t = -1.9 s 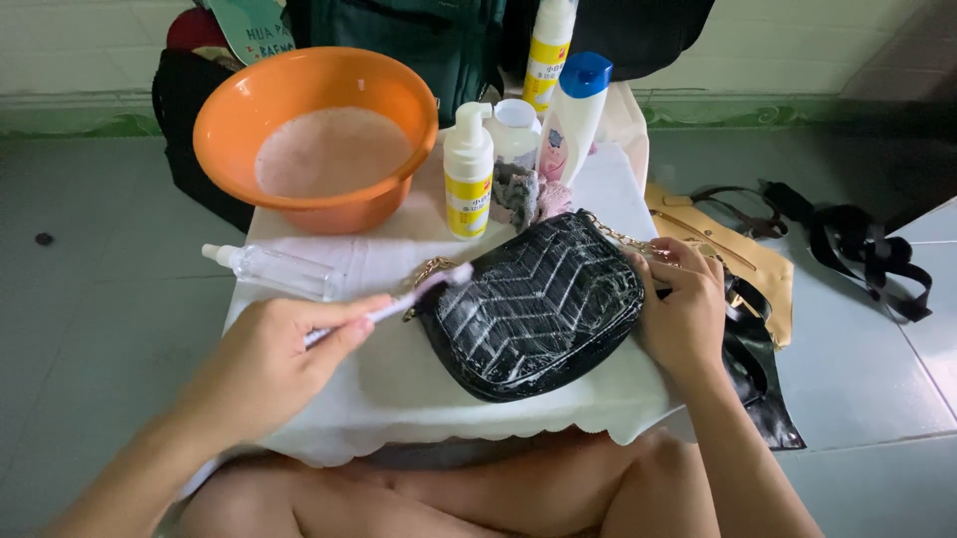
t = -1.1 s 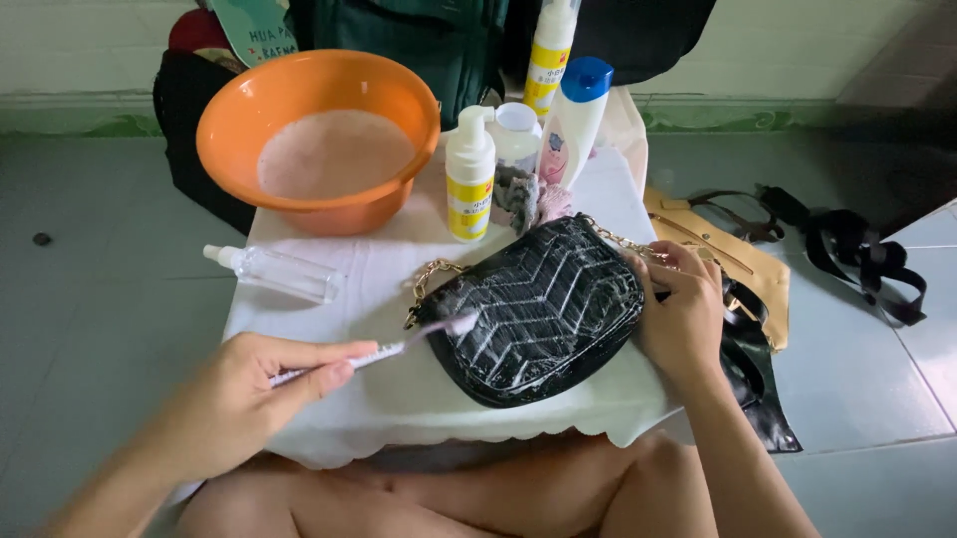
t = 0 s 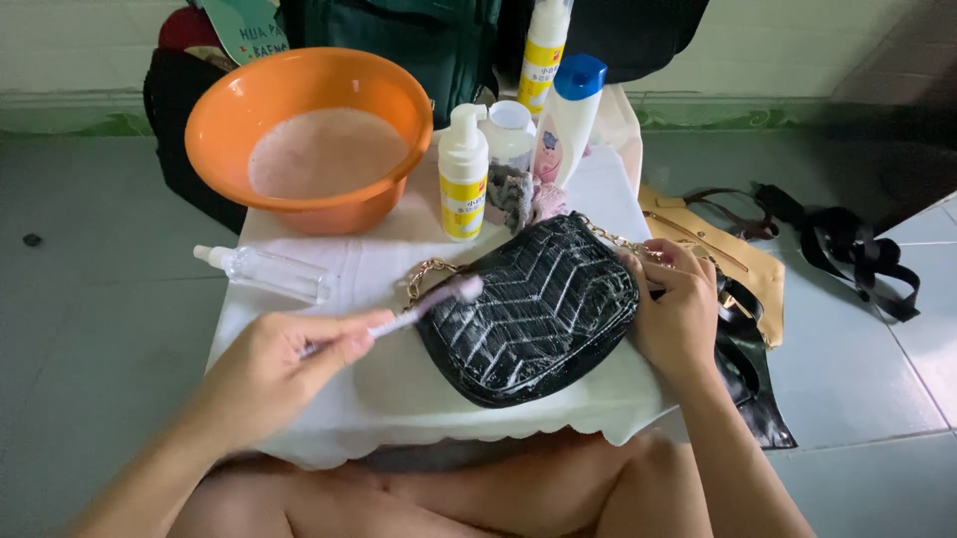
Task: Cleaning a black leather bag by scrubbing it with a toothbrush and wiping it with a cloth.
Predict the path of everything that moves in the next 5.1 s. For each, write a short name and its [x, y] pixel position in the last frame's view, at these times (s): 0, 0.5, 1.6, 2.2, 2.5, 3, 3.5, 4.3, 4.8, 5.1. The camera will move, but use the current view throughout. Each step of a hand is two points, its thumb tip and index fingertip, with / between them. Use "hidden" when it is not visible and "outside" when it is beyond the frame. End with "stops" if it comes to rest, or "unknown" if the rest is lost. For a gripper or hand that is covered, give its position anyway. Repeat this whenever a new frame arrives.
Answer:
white and purple toothbrush: [395, 323] [400, 301] [438, 300] [450, 276] [463, 283] [482, 263] [509, 272] [371, 354] [399, 420] [229, 148]
left hand: [362, 347]/[391, 321] [381, 335]/[405, 306] [409, 311]/[434, 288] [429, 290]/[449, 270] [430, 292]/[451, 270] [457, 281]/[476, 265] [479, 289]/[502, 278] [335, 394]/[366, 357] [347, 430]/[376, 400] [216, 187]/[225, 158]

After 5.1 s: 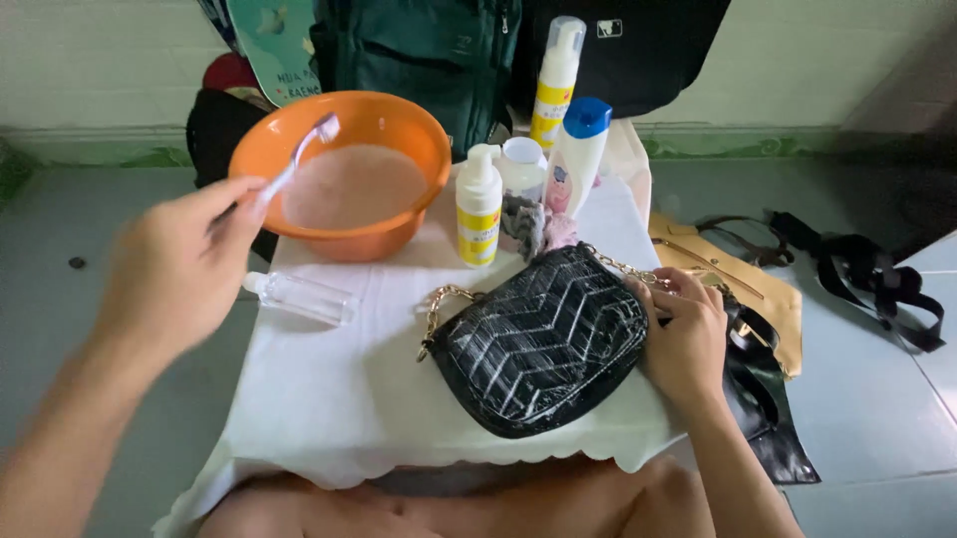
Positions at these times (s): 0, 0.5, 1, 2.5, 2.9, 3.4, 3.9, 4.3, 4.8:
white and purple toothbrush: [274, 187] hidden hidden [278, 176] [253, 177] [236, 140] [198, 113] [169, 126] [298, 341]
left hand: [261, 221]/[268, 195] [347, 208]/[348, 209] [353, 187]/[366, 182] [379, 194]/[376, 198] [363, 205]/[366, 204] [340, 185]/[349, 189] [314, 173]/[317, 190] [304, 166]/[321, 189] [364, 304]/[390, 285]

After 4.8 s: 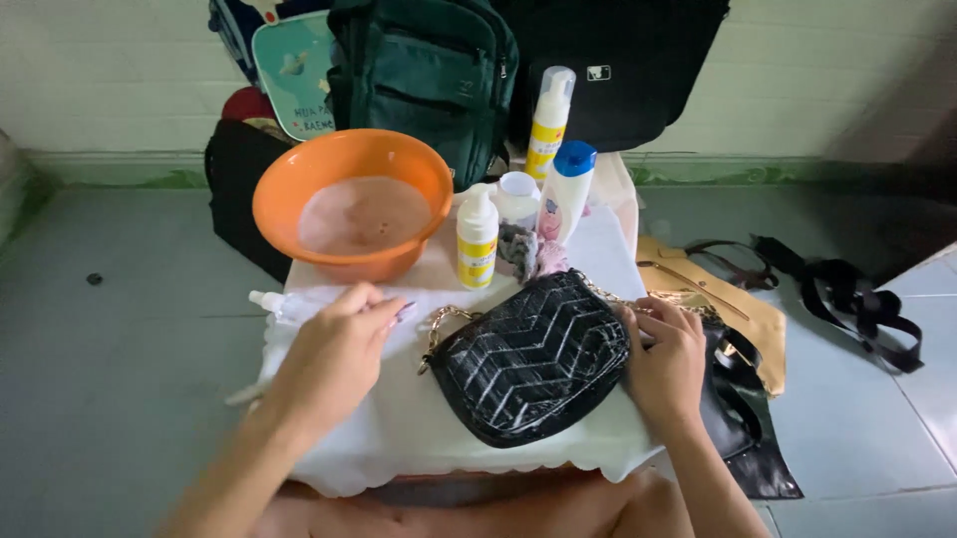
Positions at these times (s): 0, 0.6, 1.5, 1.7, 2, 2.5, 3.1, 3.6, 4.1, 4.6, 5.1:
white and purple toothbrush: [329, 353] [360, 354] [380, 350] stops
black quilted handbag with gold chain: [529, 359] [521, 365] [549, 418] stops
pink and grey wiping cloth: [552, 259] [552, 259] [622, 237] [643, 244] [613, 309] [541, 349] [532, 347] [555, 352] [544, 334] [519, 366] [489, 376]
left hand: [384, 322]/[407, 306] [416, 321]/[427, 301] [404, 301]/[422, 292] [427, 318]/[436, 295] [578, 318]/[580, 251] [538, 362]/[526, 343] [502, 301]/[494, 280] [523, 350]/[536, 298] [541, 379]/[513, 285] [497, 356]/[479, 281] [513, 363]/[480, 293]
right hand: [621, 308]/[617, 320] [626, 324]/[629, 321] [630, 213]/[638, 201] [661, 204]/[659, 196] [616, 259]/[605, 262] [581, 312]/[550, 304] [557, 314]/[545, 296] [561, 305]/[566, 257] [631, 256]/[584, 279] [551, 352]/[529, 347] [507, 423]/[485, 372]

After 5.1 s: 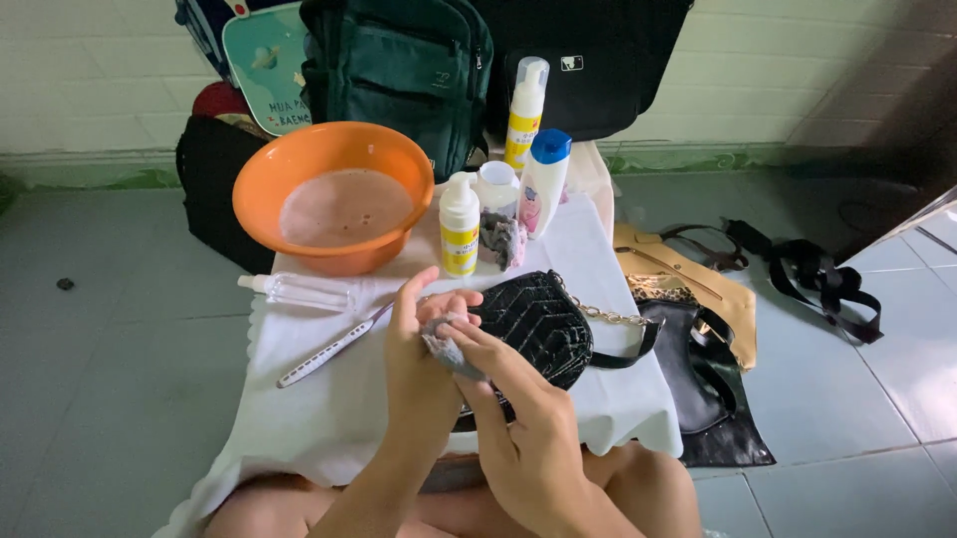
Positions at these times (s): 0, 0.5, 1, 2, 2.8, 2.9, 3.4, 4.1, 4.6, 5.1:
black quilted handbag with gold chain: [516, 336] [516, 336] [516, 336] [516, 336] [480, 347] stops
pink and grey wiping cloth: [452, 347] [457, 442] [532, 388] [515, 434] [562, 334] [544, 349] [459, 384] [432, 397] [514, 371] [558, 345]
left hand: [477, 335]/[444, 270] [436, 294]/[458, 292] [517, 407]/[543, 383] [507, 450]/[504, 425] [484, 436]/[385, 332] [484, 432]/[387, 332] [480, 432]/[386, 333] [462, 427]/[388, 336] [477, 430]/[390, 338] [477, 430]/[389, 338]
right hand: [468, 389]/[445, 340] [491, 443]/[480, 422] [546, 367]/[526, 352] [548, 458]/[541, 425] [550, 373]/[544, 331] [534, 395]/[524, 345] [489, 391]/[463, 375] [452, 422]/[439, 394] [516, 412]/[503, 369] [591, 366]/[561, 339]

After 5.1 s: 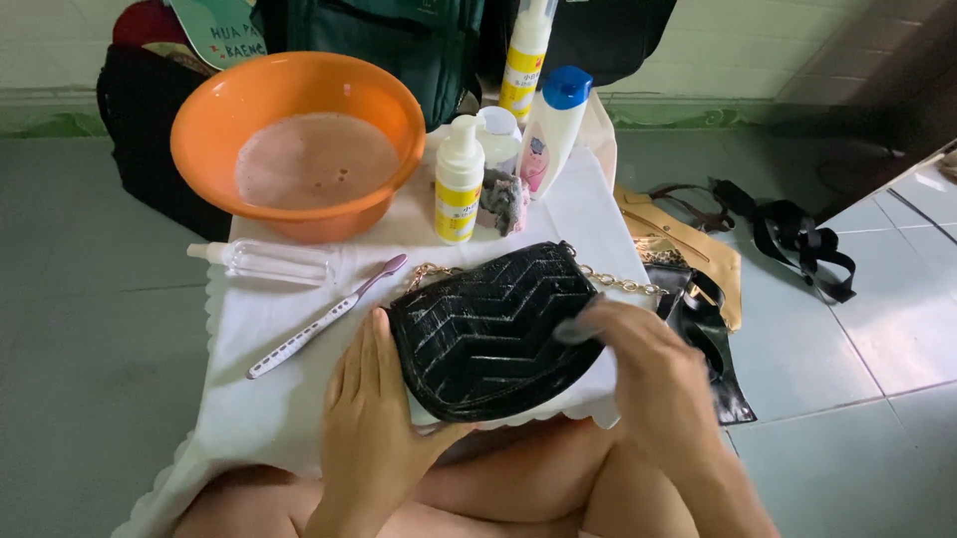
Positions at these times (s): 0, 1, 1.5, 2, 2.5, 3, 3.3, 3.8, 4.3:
pink and grey wiping cloth: [579, 324] [507, 412] [544, 274] [580, 243] [446, 320] [439, 295] [523, 267] [432, 365] [458, 302]
right hand: [616, 349]/[583, 319] [566, 404]/[537, 369] [546, 298]/[532, 276] [578, 256]/[566, 236] [469, 312]/[452, 306] [444, 324]/[411, 300] [538, 263]/[519, 241] [461, 404]/[398, 386] [501, 332]/[459, 298]

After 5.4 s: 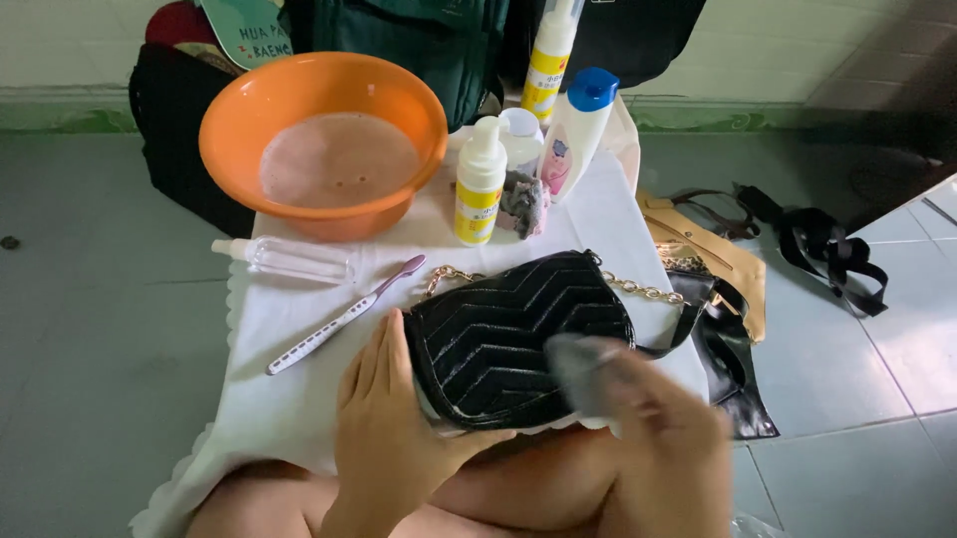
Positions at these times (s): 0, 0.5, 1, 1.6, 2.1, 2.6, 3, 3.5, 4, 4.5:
pink and grey wiping cloth: [583, 372] [541, 424] [490, 429] [488, 334] [460, 412] [442, 387] [530, 374] [590, 400] [500, 460] [477, 425]
left hand: [513, 421]/[394, 316] [507, 421]/[395, 316] [467, 412]/[397, 320] [508, 424]/[396, 322] [504, 422]/[398, 318] [490, 415]/[399, 317] [510, 421]/[396, 317] [512, 419]/[400, 321] [486, 413]/[401, 322] [458, 412]/[403, 322]
right hand: [583, 402]/[575, 366] [566, 429]/[552, 391] [519, 428]/[493, 395] [500, 336]/[480, 301] [504, 419]/[458, 402] [469, 398]/[434, 379] [563, 388]/[516, 368] [641, 420]/[586, 395] [506, 430]/[506, 395] [494, 478]/[458, 441]

